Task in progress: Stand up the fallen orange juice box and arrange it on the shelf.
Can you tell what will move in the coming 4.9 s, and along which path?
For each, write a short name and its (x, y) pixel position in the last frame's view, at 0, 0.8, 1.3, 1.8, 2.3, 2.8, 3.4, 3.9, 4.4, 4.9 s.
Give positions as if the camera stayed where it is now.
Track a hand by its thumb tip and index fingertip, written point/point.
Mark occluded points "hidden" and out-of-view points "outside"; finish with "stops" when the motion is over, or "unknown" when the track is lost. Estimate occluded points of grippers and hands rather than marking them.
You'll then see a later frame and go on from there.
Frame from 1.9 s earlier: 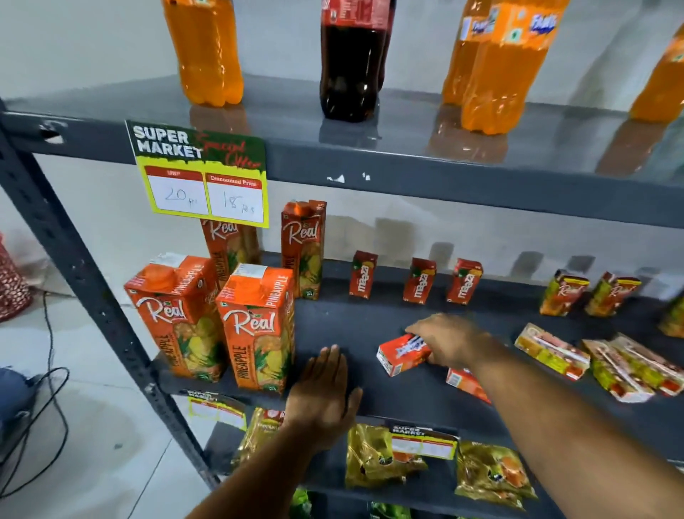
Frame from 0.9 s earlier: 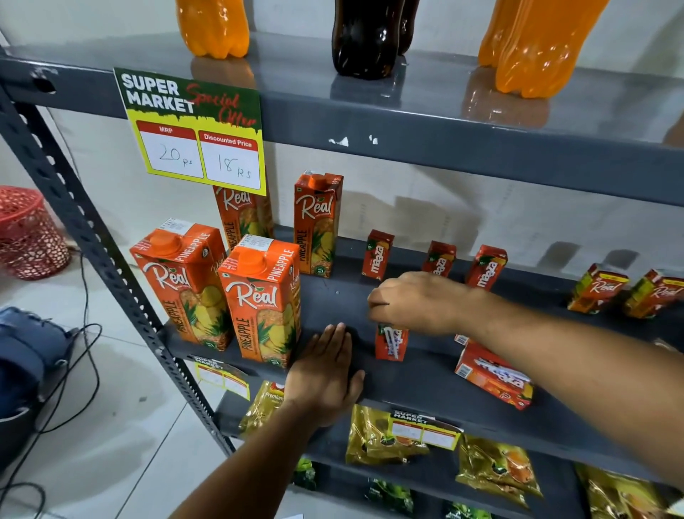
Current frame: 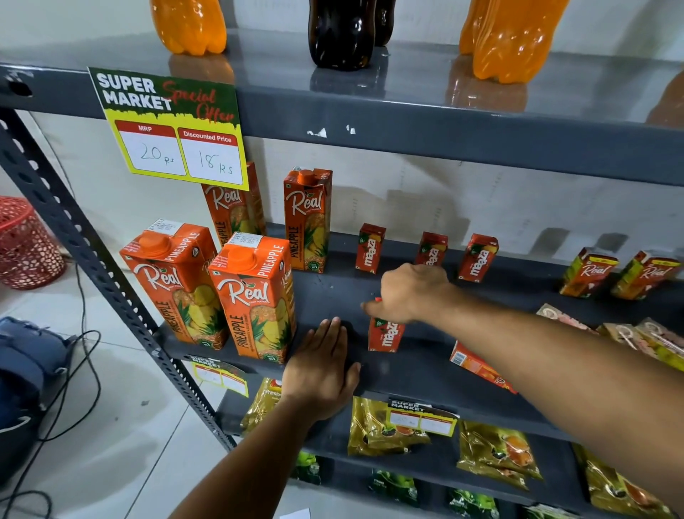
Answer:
small orange Maaza juice box: (481, 368) (487, 361) (450, 339) (450, 336) (445, 339) (448, 333) stops
small orange Maaza juice box: (495, 350) (495, 350) (495, 350) (495, 350) (495, 350) (491, 332) (511, 347) (509, 341) (507, 345) (512, 340)
small yellow Real juice box: (562, 318) (562, 318) (562, 318) (562, 318) (562, 318) (562, 318) (562, 318) (562, 318) (562, 318) (630, 350)
left hand: (356, 363)/(338, 333) (355, 363)/(337, 333) (357, 363)/(339, 330) (358, 362)/(340, 324) (357, 362)/(338, 330) (357, 362)/(338, 329) (357, 364)/(337, 333) (357, 363)/(339, 331) (358, 364)/(339, 335) (605, 422)/(567, 382)
right hand: (358, 304)/(401, 306) (505, 395)/(514, 366) (471, 324)/(438, 309) (467, 322)/(429, 310) (419, 312)/(465, 311) (496, 357)/(501, 329) (518, 328)/(485, 320) (517, 339)/(490, 301) (494, 300)/(530, 298) (622, 356)/(625, 339)

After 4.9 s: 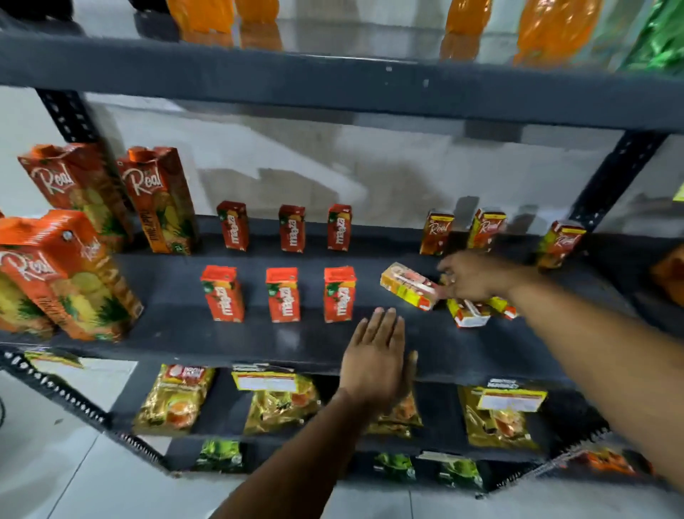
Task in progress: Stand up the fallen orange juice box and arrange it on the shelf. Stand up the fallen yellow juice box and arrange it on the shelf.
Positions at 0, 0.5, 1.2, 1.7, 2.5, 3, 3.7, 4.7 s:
small yellow Real juice box: (411, 286) (427, 278) (429, 293) (424, 292) (422, 287) stops
small yellow Real juice box: (466, 310) (466, 310) (466, 310) (466, 310) (465, 285) (474, 297) (478, 294) (478, 294)
small yellow Real juice box: (501, 306) (501, 306) (501, 306) (501, 306) (501, 306) (501, 306) (501, 306) (533, 294)
right hand: (431, 297)/(444, 284) (433, 286)/(423, 264) (439, 275)/(405, 264) (403, 260)/(439, 264) (487, 296)/(475, 275) (489, 282)/(460, 269) (509, 279)/(520, 259) (553, 287)/(522, 274)

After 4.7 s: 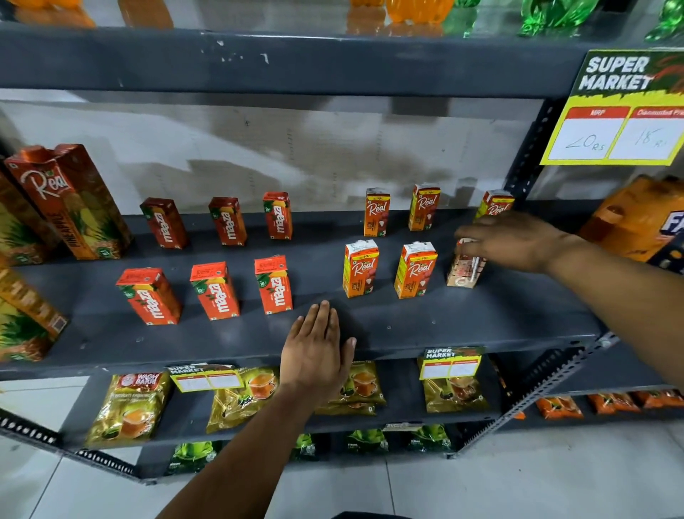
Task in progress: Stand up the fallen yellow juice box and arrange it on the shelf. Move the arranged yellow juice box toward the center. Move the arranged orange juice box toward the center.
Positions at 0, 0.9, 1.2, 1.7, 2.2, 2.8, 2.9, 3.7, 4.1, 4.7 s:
small yellow Real juice box: (360, 269) (360, 269) (360, 268) (385, 269) (390, 275) (442, 305) stops
small yellow Real juice box: (415, 270) (415, 270) (415, 270) (416, 269) (420, 275) (476, 305) stops
small yellow Real juice box: (467, 264) (470, 260) (469, 261) (444, 265) (449, 273) (508, 302) (506, 303) stops
left hand: (351, 336)/(330, 306) (374, 314)/(323, 272) (375, 298)/(340, 257) (403, 293)/(386, 265) (410, 303)/(395, 277) (464, 338)/(437, 303) (464, 336)/(435, 303) (474, 345)/(430, 287) (431, 368)/(388, 301) (163, 360)/(70, 321)
right hand: (482, 255)/(454, 246) (501, 291)/(504, 238) (473, 285)/(473, 251) (433, 289)/(427, 263) (431, 305)/(431, 272) (483, 335)/(486, 310) (481, 336)/(483, 309) (493, 346)/(492, 275) (544, 384)/(549, 354) (335, 342)/(329, 310)

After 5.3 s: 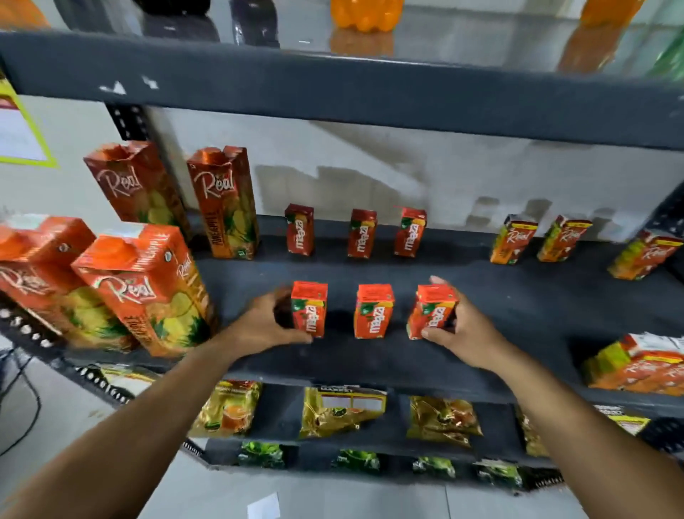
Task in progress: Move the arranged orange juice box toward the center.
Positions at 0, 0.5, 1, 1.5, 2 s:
small orange Maaza juice box: (309, 309) (339, 309) (321, 327) (318, 335) (318, 335)
small orange Maaza juice box: (373, 310) (375, 310) (355, 333) (353, 340) (353, 341)
small orange Maaza juice box: (432, 311) (407, 309) (389, 336) (387, 341) (387, 342)
left hand: (309, 342)/(304, 296) (352, 338)/(345, 309) (334, 361)/(336, 331) (332, 372)/(326, 336) (334, 374)/(329, 336)
right hand: (423, 335)/(428, 285) (392, 337)/(392, 317) (362, 361)/(370, 341) (364, 368)/(371, 349) (359, 373)/(369, 347)

